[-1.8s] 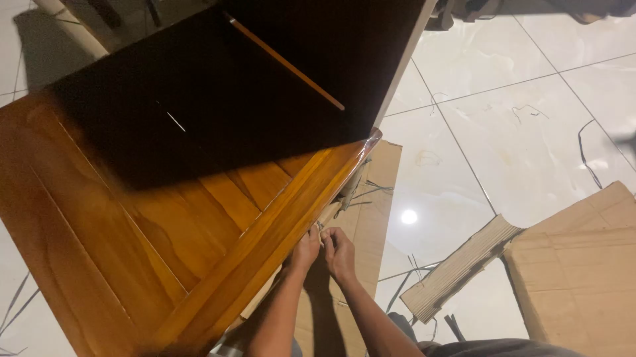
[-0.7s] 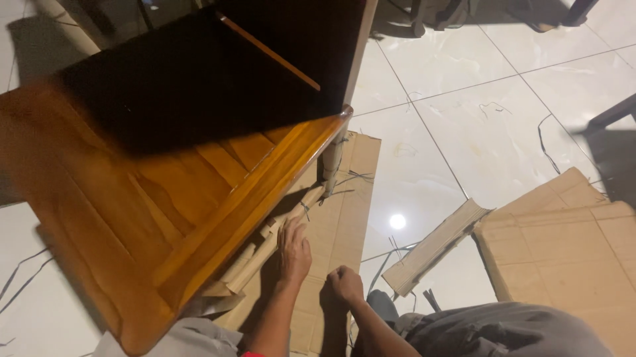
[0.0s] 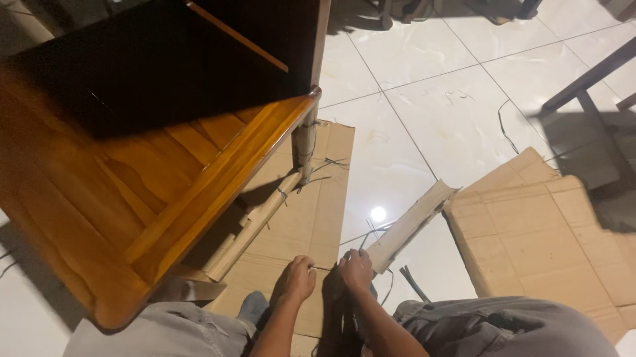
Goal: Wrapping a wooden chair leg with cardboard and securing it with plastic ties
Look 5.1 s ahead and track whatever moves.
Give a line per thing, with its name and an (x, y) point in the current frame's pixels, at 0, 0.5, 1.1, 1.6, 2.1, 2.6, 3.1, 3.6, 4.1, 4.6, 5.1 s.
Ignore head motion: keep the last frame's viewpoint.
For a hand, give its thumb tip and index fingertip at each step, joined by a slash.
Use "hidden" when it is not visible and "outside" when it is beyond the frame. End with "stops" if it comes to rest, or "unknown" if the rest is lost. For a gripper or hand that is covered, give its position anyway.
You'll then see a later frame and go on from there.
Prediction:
dark plastic tie: (369, 234) (369, 234) (366, 219) (333, 218) (314, 231) (309, 241) (291, 249) (278, 242) (283, 259) (277, 279) (226, 331)
left hand: (313, 271)/(313, 266) (315, 270)/(315, 265) (314, 267)/(314, 262) (335, 227)/(337, 223) (309, 218)/(317, 216) (290, 226)/(295, 223) (276, 237)/(282, 232) (265, 245)/(269, 245) (289, 254)/(290, 255) (280, 275)/(279, 271) (224, 318)/(221, 311)
right hand: (343, 261)/(349, 255) (354, 246)/(360, 243) (363, 232)/(366, 224) (340, 206)/(333, 203) (320, 230)/(316, 233) (323, 240)/(324, 244) (308, 247)/(314, 253) (302, 233)/(301, 232) (308, 224)/(304, 223) (285, 229)/(282, 226) (238, 300)/(239, 306)

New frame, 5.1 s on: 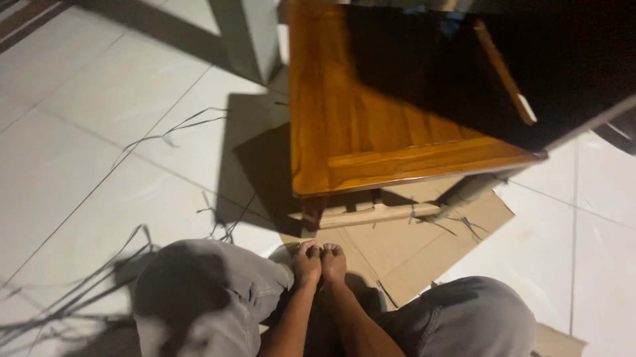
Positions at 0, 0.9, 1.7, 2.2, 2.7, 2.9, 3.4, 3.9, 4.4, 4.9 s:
dark plastic tie: (320, 249) (279, 255) (276, 264) (246, 243) (241, 223) (255, 222) (323, 233) (385, 257) (379, 248) (375, 243)
left hand: (315, 243)/(316, 238) (267, 261)/(267, 256) (218, 270)/(219, 266) (215, 235)/(215, 227) (239, 223)/(234, 225) (259, 227)/(254, 227) (314, 247)/(314, 242) (370, 257)/(372, 245) (361, 222)/(362, 202) (355, 216)/(356, 210)
right hand: (331, 242)/(327, 246) (286, 254)/(290, 255) (302, 256)/(291, 250) (265, 239)/(267, 241) (253, 217)/(252, 221) (254, 222)/(253, 222) (328, 230)/(325, 230) (390, 263)/(383, 263) (383, 258)/(374, 259) (377, 254)/(369, 256)

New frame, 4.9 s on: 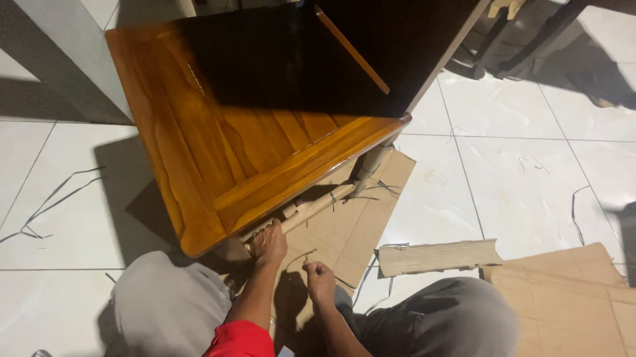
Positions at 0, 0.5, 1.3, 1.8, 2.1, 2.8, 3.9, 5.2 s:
dark plastic tie: (303, 256) (295, 252) (290, 250) (286, 244) (287, 241) hidden (287, 239) (287, 239)
left hand: (277, 234)/(275, 227) (290, 239)/(281, 233) (287, 234)/(280, 232) (281, 234)/(279, 228) (280, 237)/(281, 230) (283, 238)/(283, 237) (279, 230)/(280, 223) (278, 232)/(276, 225)
right hand: (310, 266)/(303, 272) (300, 257)/(298, 264) (294, 238)/(296, 239) (293, 239)/(288, 242) (289, 243)/(288, 249) (287, 218)/(286, 224) (288, 238)/(286, 230) (295, 249)/(289, 246)

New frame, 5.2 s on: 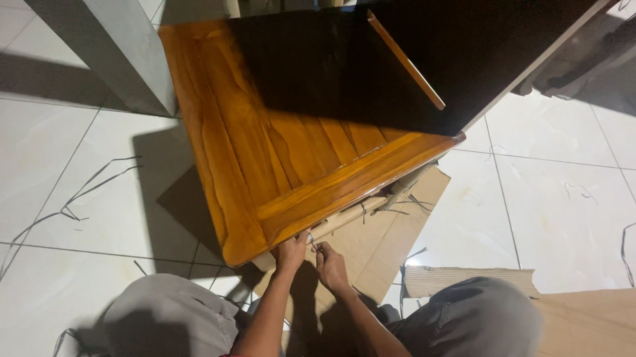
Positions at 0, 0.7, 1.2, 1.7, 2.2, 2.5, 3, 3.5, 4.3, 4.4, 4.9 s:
left hand: (303, 234)/(301, 227) (312, 238)/(311, 234) (312, 239)/(315, 235) (309, 238)/(311, 235) (305, 236)/(307, 236) (307, 243)/(311, 238) (306, 239)/(303, 234) (298, 235)/(295, 239) (304, 240)/(299, 232) (308, 240)/(295, 231) (306, 235)/(300, 248)
right hand: (319, 254)/(313, 250) (313, 248)/(317, 250) (313, 242)/(313, 242) (314, 238)/(318, 238) (313, 237)/(311, 244) (315, 235)/(314, 241) (315, 237)/(315, 238) (316, 244)/(315, 249) stops

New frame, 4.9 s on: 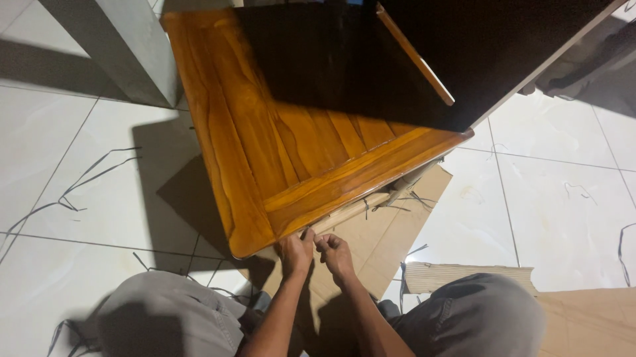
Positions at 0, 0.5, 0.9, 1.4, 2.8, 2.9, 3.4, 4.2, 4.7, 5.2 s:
left hand: (310, 230)/(303, 243) (310, 230)/(301, 231) (309, 228)/(300, 224) (311, 231)/(304, 226) (313, 233)/(304, 229) (312, 232)/(306, 230) stops
right hand: (315, 238)/(317, 245) (313, 238)/(314, 244) (324, 235)/(318, 233) (316, 240)/(315, 235) (316, 236)/(314, 233) (315, 236)/(313, 234) (316, 229)/(318, 227) (315, 237)/(312, 234) stops

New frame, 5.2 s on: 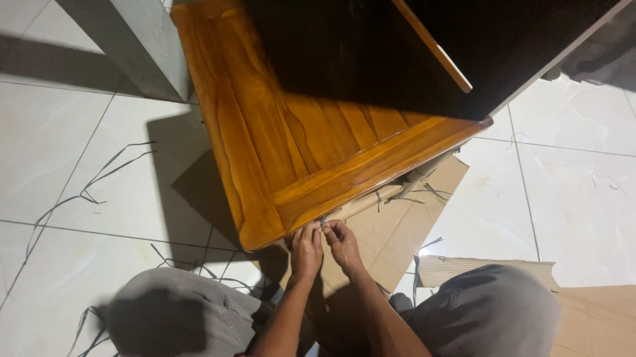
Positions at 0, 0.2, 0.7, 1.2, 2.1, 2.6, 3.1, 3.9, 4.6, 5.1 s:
left hand: (319, 231)/(320, 226) (321, 230)/(322, 228) (320, 230)/(321, 227) (319, 228)/(320, 225) (320, 224)/(321, 220) (330, 227)/(323, 212) (364, 258)/(367, 250) (385, 279)/(384, 277) (373, 271)/(372, 269) (385, 260)/(386, 256)
right hand: (325, 229)/(323, 230) (325, 229)/(323, 229) (324, 230)/(323, 230) (327, 232)/(329, 233) (329, 244)/(328, 245) (337, 257)/(334, 258) (364, 269)/(363, 271) (385, 288)/(386, 289) (423, 299)/(424, 293) (434, 281)/(434, 275)

